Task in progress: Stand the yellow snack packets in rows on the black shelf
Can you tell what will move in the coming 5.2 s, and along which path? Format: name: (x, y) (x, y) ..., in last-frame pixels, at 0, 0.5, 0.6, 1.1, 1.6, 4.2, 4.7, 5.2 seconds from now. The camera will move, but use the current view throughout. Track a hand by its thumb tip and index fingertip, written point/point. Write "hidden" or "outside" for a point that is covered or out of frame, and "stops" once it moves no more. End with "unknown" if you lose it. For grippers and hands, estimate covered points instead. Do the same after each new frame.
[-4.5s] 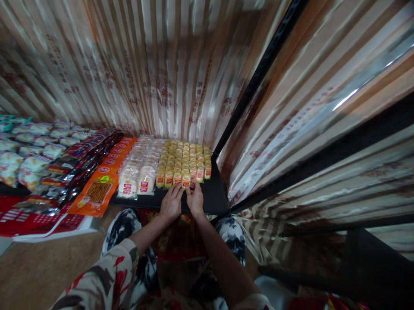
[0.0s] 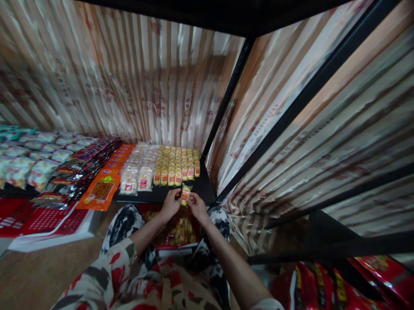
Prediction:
yellow snack packet: (185, 195) (188, 181) (188, 180) stops
left hand: (180, 200)/(182, 191) (186, 196)/(191, 186) (186, 196)/(191, 185) (186, 193)/(190, 182) (183, 191)/(186, 181) unknown
right hand: (187, 200)/(186, 195) (190, 186)/(189, 182) (190, 185)/(188, 180) (190, 181)/(189, 178) (192, 181)/(191, 179) unknown

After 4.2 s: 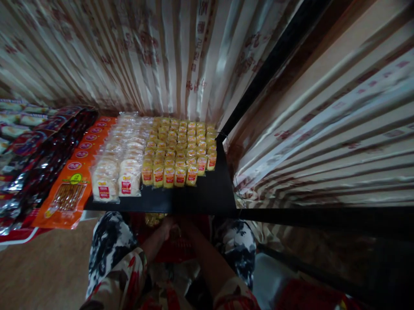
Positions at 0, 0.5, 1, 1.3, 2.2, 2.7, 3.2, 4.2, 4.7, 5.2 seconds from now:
yellow snack packet: hidden hidden hidden (179, 224) (208, 182) (204, 172) stops

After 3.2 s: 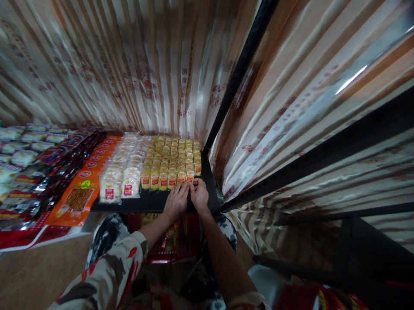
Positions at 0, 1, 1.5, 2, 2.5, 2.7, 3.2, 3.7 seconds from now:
yellow snack packet: hidden hidden hidden hidden (181, 226) (191, 217) (203, 185) (200, 176)
left hand: (185, 197)/(191, 186) (184, 231)/(188, 230) unknown
right hand: (193, 184)/(193, 182) (186, 229)/(186, 221) (183, 229)/(182, 219) (179, 232)/(178, 224) (182, 238)/(185, 227) (191, 225)/(195, 215) (205, 191)/(207, 183) (203, 180)/(203, 172)

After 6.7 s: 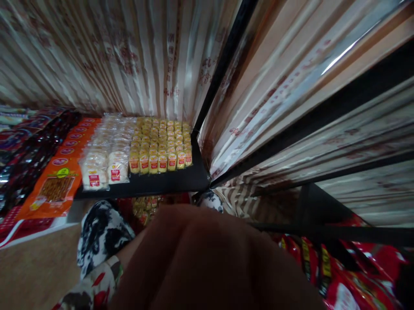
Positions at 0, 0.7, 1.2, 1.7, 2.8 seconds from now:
yellow snack packet: hidden hidden (181, 189) (195, 169) (191, 161)

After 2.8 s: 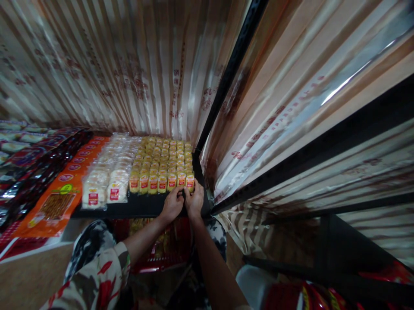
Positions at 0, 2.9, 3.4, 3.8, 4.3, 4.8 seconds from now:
yellow snack packet: hidden (154, 234) (158, 230) (173, 209) (181, 188) (181, 186)
left hand: (180, 197)/(184, 188) (145, 238)/(152, 230) (146, 233)/(156, 225) (163, 212)/(170, 199) (175, 205)/(181, 195) (174, 204)/(180, 192)
right hand: (188, 187)/(194, 179) (158, 231)/(156, 231) (161, 237)/(164, 232) (174, 219)/(176, 211) (183, 197)/(186, 193) (185, 195)/(186, 191)

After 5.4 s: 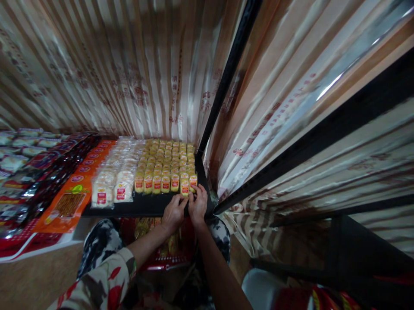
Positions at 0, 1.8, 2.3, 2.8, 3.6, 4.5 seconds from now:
yellow snack packet: hidden hidden hidden hidden (169, 217) (175, 190)

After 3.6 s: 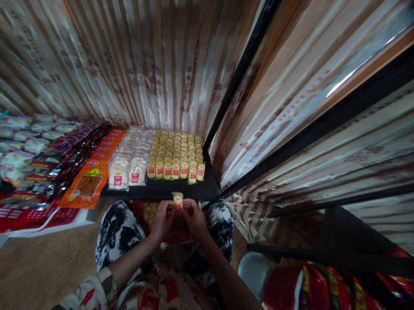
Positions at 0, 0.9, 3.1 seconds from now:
yellow snack packet: (178, 201) (183, 178) (187, 178)
left hand: (173, 210)/(176, 208) (179, 187)/(184, 177) (178, 227)/(182, 220)
right hand: (183, 210)/(181, 203) (189, 185)/(188, 176) (183, 224)/(181, 222)

